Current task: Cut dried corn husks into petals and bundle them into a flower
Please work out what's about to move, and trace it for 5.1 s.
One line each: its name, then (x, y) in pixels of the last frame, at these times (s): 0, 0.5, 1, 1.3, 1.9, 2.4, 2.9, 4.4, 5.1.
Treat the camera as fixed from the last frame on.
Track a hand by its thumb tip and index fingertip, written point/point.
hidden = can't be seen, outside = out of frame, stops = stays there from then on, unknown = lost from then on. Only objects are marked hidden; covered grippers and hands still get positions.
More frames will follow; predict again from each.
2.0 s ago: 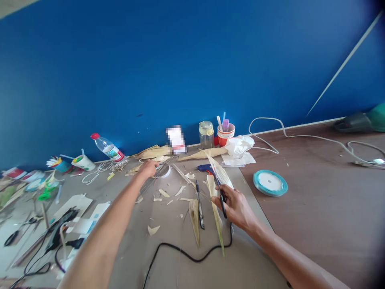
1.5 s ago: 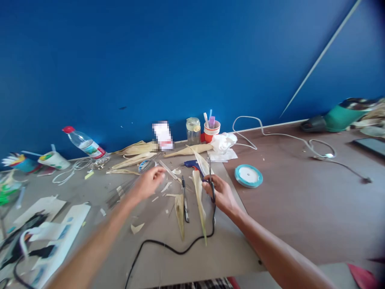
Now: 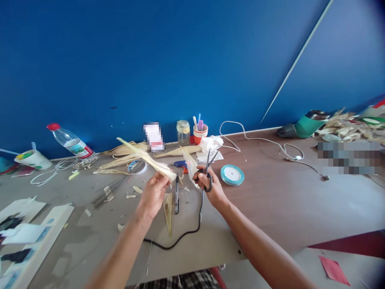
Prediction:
black-handled scissors: (207, 171) (191, 179) (196, 177) (195, 177) (188, 181) (195, 177) (199, 175) (200, 174) (197, 176)
pale corn husk: (191, 165) (189, 163) (188, 164) (189, 164) (180, 162) (177, 178) (177, 178) (177, 178) (172, 176)
long yellowish corn husk: (154, 164) (166, 181) (188, 183) (190, 186) (182, 191) (174, 187) (154, 178) (152, 184) (152, 183)
black and clear pen: (177, 195) (177, 195) (177, 195) (177, 195) (177, 195) (177, 195) (177, 195) (177, 195) (166, 203)
left hand: (170, 176)/(170, 173) (172, 195)/(176, 189) (183, 198)/(188, 198) (188, 199)/(186, 195) (181, 195)/(179, 199) (173, 190)/(172, 195) (156, 182)/(155, 185) (160, 184)/(159, 188) (155, 184)/(156, 185)
right hand: (199, 175)/(198, 170) (187, 188)/(187, 176) (190, 185)/(194, 181) (189, 187)/(195, 185) (186, 193)/(190, 185) (192, 183)/(195, 175) (198, 187)/(203, 166) (205, 175)/(208, 176) (176, 191)/(176, 193)

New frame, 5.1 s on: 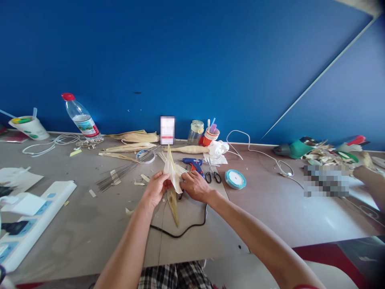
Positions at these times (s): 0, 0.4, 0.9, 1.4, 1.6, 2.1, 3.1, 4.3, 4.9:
pale corn husk: (182, 170) (218, 147) (193, 162) (193, 162) (193, 162) (196, 172) (198, 162) stops
long yellowish corn husk: (173, 172) (179, 176) (178, 171) (180, 184) (184, 182) (185, 182) (185, 185) stops
black and clear pen: (182, 193) (233, 159) (201, 173) (199, 175) (198, 177) (206, 167) (204, 172) (203, 180) (204, 180)
left hand: (171, 174)/(170, 175) (176, 177)/(176, 177) (178, 174)/(177, 174) (170, 176)/(170, 171) (184, 188)/(189, 188) (182, 193)/(187, 190) (180, 192)/(186, 190) stops
right hand: (185, 185)/(184, 187) (232, 163)/(233, 159) (188, 182)/(192, 174) (194, 184)/(190, 178) (194, 187)/(188, 179) (224, 170)/(209, 165) (209, 172)/(205, 171) (199, 179)/(196, 183) (194, 183)/(197, 186)

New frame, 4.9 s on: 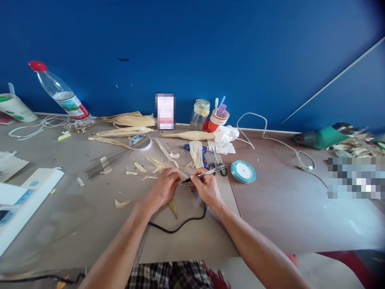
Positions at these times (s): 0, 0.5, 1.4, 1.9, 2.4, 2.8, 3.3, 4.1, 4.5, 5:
black and clear pen: (203, 174) (202, 175) (202, 176) (204, 174) (206, 172) (208, 171) (210, 170) (206, 173) (203, 175) (206, 173)
right hand: (192, 176)/(195, 179) (190, 178)/(193, 181) (190, 178)/(192, 182) (192, 178)/(195, 182) (195, 177)/(198, 181) (197, 176)/(200, 181) (200, 175)/(203, 178) (191, 178)/(193, 179) (190, 180)/(190, 181) (193, 178)/(193, 179)

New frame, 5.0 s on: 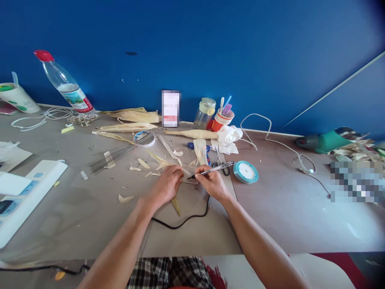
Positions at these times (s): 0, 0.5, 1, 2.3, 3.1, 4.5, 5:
black and clear pen: (210, 171) (211, 170) (210, 171) (210, 171) (211, 171) (229, 165) (208, 173)
right hand: (197, 175)/(197, 177) (198, 176)/(199, 179) (198, 178)/(198, 181) (197, 178)/(198, 180) (199, 177)/(200, 180) (211, 169)/(209, 170) (194, 177)/(193, 179)

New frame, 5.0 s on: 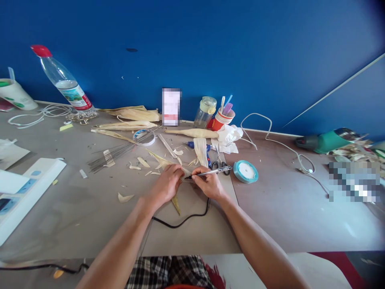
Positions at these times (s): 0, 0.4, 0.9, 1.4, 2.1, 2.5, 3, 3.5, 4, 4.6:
black and clear pen: (208, 173) (207, 173) (207, 173) (208, 172) (211, 170) (213, 169) (215, 168) (217, 167) (213, 170) (209, 171)
right hand: (194, 176)/(193, 178) (194, 177)/(192, 178) (193, 177)/(192, 179) (194, 177)/(192, 179) (198, 176)/(197, 179) (200, 176)/(200, 178) (204, 175)/(204, 178) (205, 175)/(206, 177) (199, 174)/(198, 174) (195, 175)/(194, 177)

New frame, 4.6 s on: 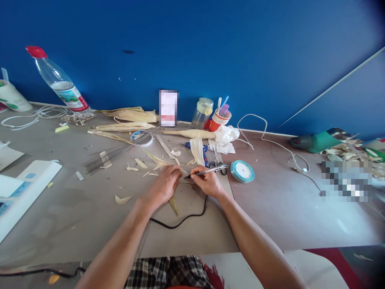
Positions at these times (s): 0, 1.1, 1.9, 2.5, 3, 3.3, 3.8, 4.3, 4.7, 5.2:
black and clear pen: (206, 171) (207, 171) (212, 169) (215, 167) (215, 167) (209, 170) stops
right hand: (192, 176)/(191, 178) (194, 176)/(193, 178) (200, 176)/(200, 178) (204, 175)/(204, 177) (200, 172)/(200, 172) (194, 174)/(194, 176) stops

